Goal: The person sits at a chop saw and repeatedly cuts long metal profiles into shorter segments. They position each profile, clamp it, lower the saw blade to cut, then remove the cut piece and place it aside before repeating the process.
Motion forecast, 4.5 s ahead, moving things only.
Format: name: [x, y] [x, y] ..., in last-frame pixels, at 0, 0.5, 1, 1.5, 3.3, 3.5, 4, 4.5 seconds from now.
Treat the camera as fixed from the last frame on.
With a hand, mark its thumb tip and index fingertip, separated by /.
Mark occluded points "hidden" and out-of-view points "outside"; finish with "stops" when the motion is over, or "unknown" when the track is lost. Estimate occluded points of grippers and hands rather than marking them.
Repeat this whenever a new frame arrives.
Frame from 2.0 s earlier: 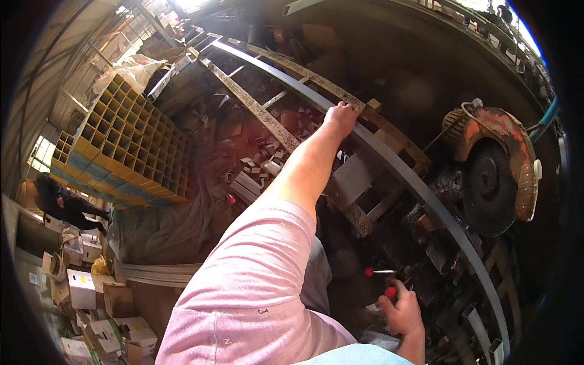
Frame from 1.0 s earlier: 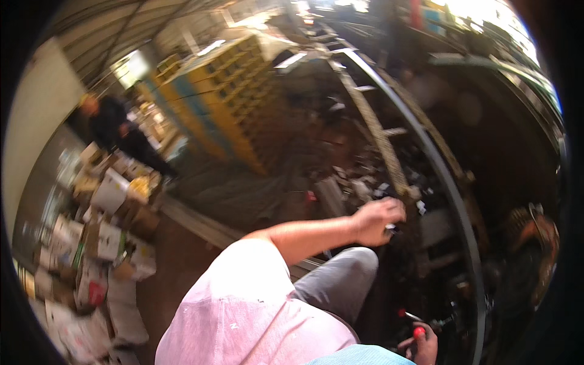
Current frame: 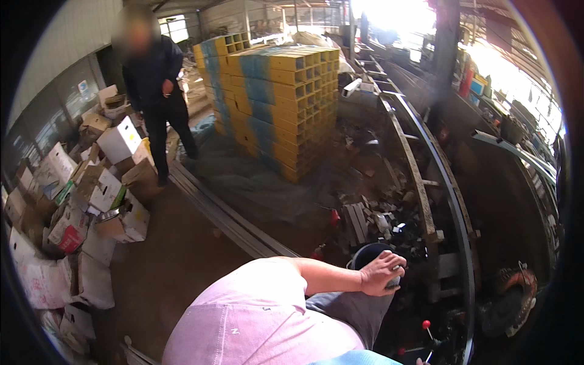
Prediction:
three-spoke vise handle with red knobs: [435, 345] [435, 336] [437, 343] [433, 330] [436, 344] stops
right hand: [419, 357]/outside [410, 363]/outside [412, 364]/outside [413, 362]/[414, 361] [415, 363]/outside [415, 362]/outside [415, 363]/outside [406, 364]/outside

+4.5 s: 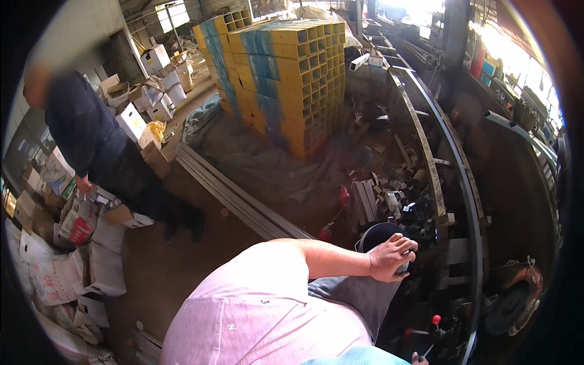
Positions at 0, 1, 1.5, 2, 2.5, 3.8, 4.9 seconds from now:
long gray square metal tube: [458, 155] [458, 155] [458, 155] [458, 155] [458, 155] [472, 262] [460, 228]
three-spoke vise handle with red knobs: [436, 336] [446, 335] [436, 337] [432, 340] [431, 337] [417, 334] [433, 336]
left hand: [404, 273]/[412, 259] [416, 298]/[430, 287] [417, 334]/[419, 320] [394, 326]/[402, 323] [388, 352]/[397, 351] [469, 290]/[477, 283] [418, 331]/[422, 314]
right hand: [409, 353]/[412, 357] [380, 344]/[389, 343] [408, 354]/[410, 363] [423, 328]/[438, 338] [410, 348]/[403, 356] [381, 341]/[389, 344] [413, 342]/[414, 350]

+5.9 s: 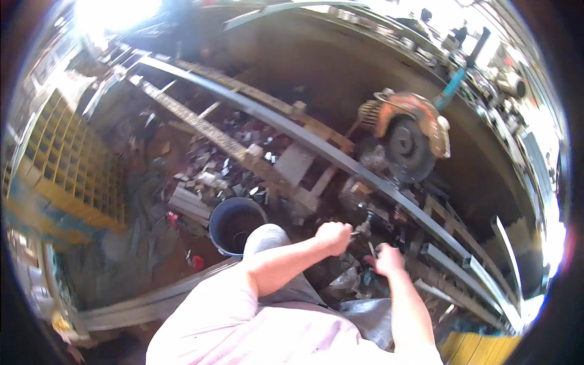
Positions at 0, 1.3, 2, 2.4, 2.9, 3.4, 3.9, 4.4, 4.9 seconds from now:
orange chop saw head with teal handle: [411, 130] [411, 130] [414, 141] [416, 148] [415, 149] [416, 149] [416, 150] stops
left hand: [343, 240]/[342, 235] [343, 252]/[344, 254] [349, 251]/[344, 236] [346, 252]/[348, 232] [345, 246]/[346, 230] [340, 242]/[348, 227] stops

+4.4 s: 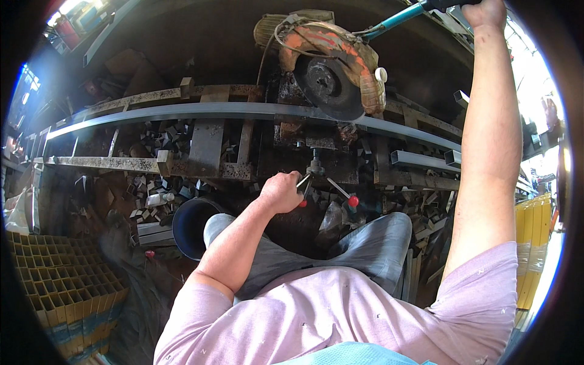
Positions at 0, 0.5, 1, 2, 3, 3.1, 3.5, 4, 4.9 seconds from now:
orange chop saw head with teal handle: [330, 66] [331, 68] [332, 70] [334, 76] [334, 77] [334, 77] [334, 76] [334, 77] [336, 82]

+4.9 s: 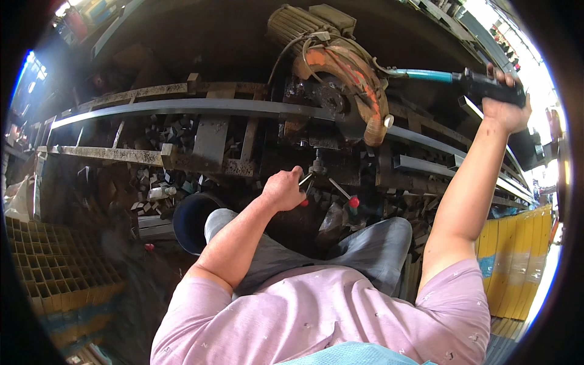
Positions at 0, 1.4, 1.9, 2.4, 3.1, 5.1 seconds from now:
long gray square metal tube: [199, 106] [199, 106] [199, 106] [199, 106] [199, 106] [217, 110]
three-spoke vise handle with red knobs: [317, 169] [322, 174] [319, 172] [316, 170] [298, 170] [317, 172]
orange chop saw head with teal handle: [342, 84] hidden [318, 45] stops
left hand: [301, 196]/[296, 176] [314, 198]/[302, 185] [311, 194]/[301, 183] [320, 187]/[313, 165] [300, 194]/[289, 198] [213, 102]/[217, 108]

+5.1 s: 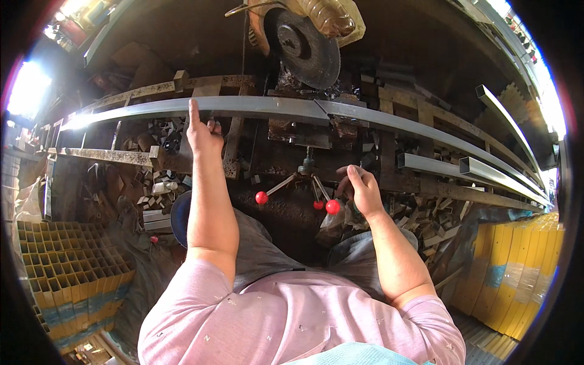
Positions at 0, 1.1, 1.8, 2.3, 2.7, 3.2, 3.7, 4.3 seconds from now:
long gray square metal tube: [203, 107] [169, 144] [142, 145] [77, 169] [95, 275] [156, 325] [166, 324] [168, 330]
left hand: [194, 100]/[201, 105] [158, 133]/[181, 122] [143, 150]/[168, 134] [63, 251]/[55, 185] [102, 335]/[82, 298] [143, 326]/[147, 311] [160, 316]/[164, 309] [164, 323]/[168, 317]
right hand: [350, 166]/[339, 175] [283, 177]/[298, 153] [336, 196]/[348, 175] [358, 183]/[366, 164] [344, 178]/[351, 148] [246, 232]/[227, 215] [223, 246]/[204, 230] [205, 263]/[188, 249]

